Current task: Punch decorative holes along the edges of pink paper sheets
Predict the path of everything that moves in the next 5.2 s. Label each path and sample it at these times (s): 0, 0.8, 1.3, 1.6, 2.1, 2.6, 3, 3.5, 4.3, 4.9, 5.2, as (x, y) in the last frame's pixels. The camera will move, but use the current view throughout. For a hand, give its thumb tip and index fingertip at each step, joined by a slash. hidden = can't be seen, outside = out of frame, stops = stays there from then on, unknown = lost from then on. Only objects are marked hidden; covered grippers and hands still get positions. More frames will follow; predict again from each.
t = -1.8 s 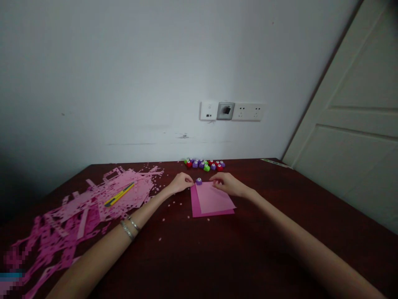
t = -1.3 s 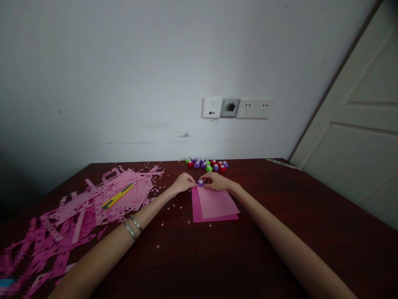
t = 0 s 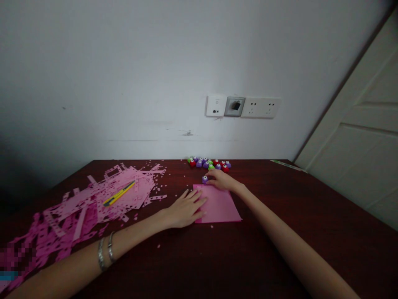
purple craft punch: (205, 179) (264, 190) stops
green craft punch: (211, 168) (211, 168) (211, 168) (211, 168) (211, 168) (211, 167) (209, 165) (207, 174) (205, 180) stops
right hand: (208, 181)/(204, 179) (267, 193)/(263, 189) (238, 200)/(235, 188) (234, 204)/(231, 190) (227, 177)/(224, 178) (210, 169)/(213, 169) (209, 169)/(210, 167) (209, 177)/(205, 173) (206, 183)/(204, 180) (207, 183)/(204, 179) (213, 185)/(211, 185)

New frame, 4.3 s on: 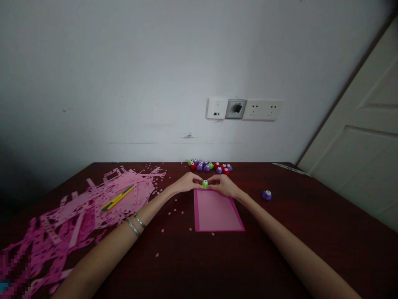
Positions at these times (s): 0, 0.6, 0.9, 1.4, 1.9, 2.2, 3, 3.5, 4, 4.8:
left hand: (204, 188)/(206, 185) (202, 189)/(202, 185) (200, 193)/(198, 191) (198, 195)/(198, 193) (197, 192)/(197, 193) (198, 191)/(196, 193) (197, 189)/(197, 190) (197, 187)/(197, 189) (197, 187)/(196, 189) (202, 179)/(198, 183)
right hand: (207, 187)/(205, 184) (208, 187)/(205, 183) (214, 190)/(211, 189) (215, 193)/(212, 192) (213, 189)/(214, 194) (214, 189)/(214, 193) (213, 186)/(213, 188) (213, 186)/(213, 188) (213, 185)/(213, 188) (208, 179)/(209, 183)

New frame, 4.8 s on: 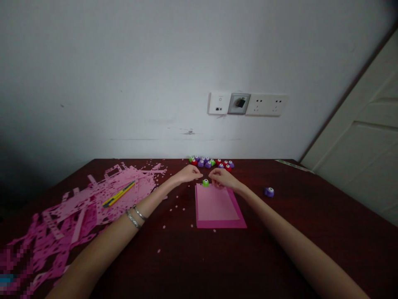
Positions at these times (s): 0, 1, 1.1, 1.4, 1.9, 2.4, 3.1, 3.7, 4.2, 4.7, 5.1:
green craft punch: (206, 183) (205, 183) (205, 184) (205, 184) (206, 182) (205, 182) (224, 177) (253, 189) (255, 190) stops
left hand: (204, 176)/(200, 179) (204, 184)/(201, 186) (204, 184)/(201, 186) (204, 184)/(202, 185) (208, 185)/(204, 183) (216, 226)/(214, 204) (216, 232)/(215, 208) (215, 228)/(219, 212) (215, 228)/(218, 212) (213, 177)/(215, 176) (207, 171)/(209, 173)
right hand: (210, 176)/(211, 179) (207, 182)/(206, 182) (208, 181)/(206, 182) (208, 182)/(208, 182) (208, 179)/(210, 177) (209, 185)/(203, 178) (227, 182)/(225, 173) (255, 193)/(252, 185) (258, 194)/(254, 186) (238, 171)/(238, 171) (226, 169)/(232, 170)

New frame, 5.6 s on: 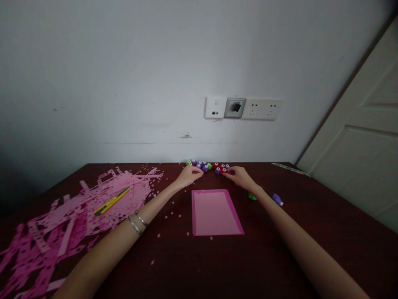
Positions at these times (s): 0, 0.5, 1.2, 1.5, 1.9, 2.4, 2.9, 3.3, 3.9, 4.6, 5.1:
red craft punch: (225, 172) (210, 184) (208, 188) stops
left hand: (202, 174)/(205, 175) (207, 187)/(209, 182) (203, 189)/(207, 188) (200, 193)/(198, 191) (196, 199)/(195, 195) (195, 194)/(193, 195) (196, 193)/(193, 194) (196, 192)/(193, 193) (196, 190)/(191, 192) (206, 182)/(198, 186) (209, 190)/(203, 190)
right hand: (223, 174)/(226, 175) (213, 187)/(212, 187) (211, 190)/(208, 188) (216, 189)/(216, 188) (217, 196)/(216, 193) (219, 192)/(218, 195) (218, 190)/(219, 194) (217, 189)/(217, 192) (215, 187)/(216, 191) (209, 182)/(216, 190) (208, 185)/(220, 193)

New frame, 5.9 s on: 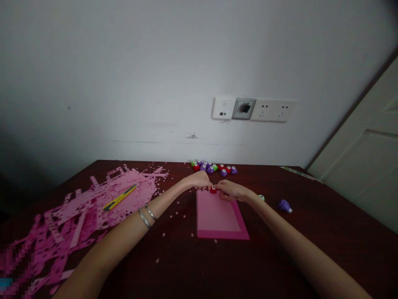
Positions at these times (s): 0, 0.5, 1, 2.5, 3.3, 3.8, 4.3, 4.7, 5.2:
red craft punch: (213, 190) (213, 189) (215, 187) hidden (250, 186) stops
purple craft punch: (223, 173) (223, 173) (223, 173) (223, 173) (223, 173) (219, 178) (216, 189) stops
left hand: (212, 186)/(208, 191) (220, 231)/(219, 207) unknown
right hand: (213, 186)/(221, 193) (216, 192)/(212, 183) (216, 190)/(213, 181) (239, 177)/(238, 175) (225, 175)/(226, 176) (220, 181)/(221, 181) (219, 192)/(219, 189) stops

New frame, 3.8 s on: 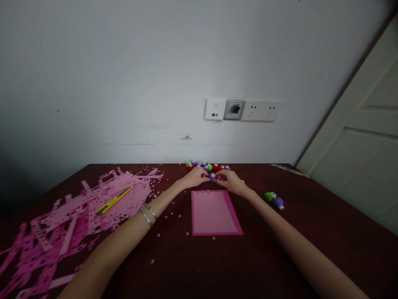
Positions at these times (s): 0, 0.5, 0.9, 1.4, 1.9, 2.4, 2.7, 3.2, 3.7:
purple craft punch: (213, 177) (211, 188) stops
left hand: (209, 180)/(208, 182) (202, 200)/(200, 194) (202, 201)/(201, 195) (219, 235)/(216, 210) (215, 219)/(211, 205) (196, 197)/(195, 194) (196, 196)/(194, 191) (197, 197)/(195, 195) (197, 196)/(199, 194)
right hand: (215, 180)/(215, 180) (214, 191)/(213, 187) (215, 190)/(214, 187) (215, 190)/(214, 187) (218, 190)/(217, 185) (222, 194)/(220, 193) (221, 194)/(221, 194) stops

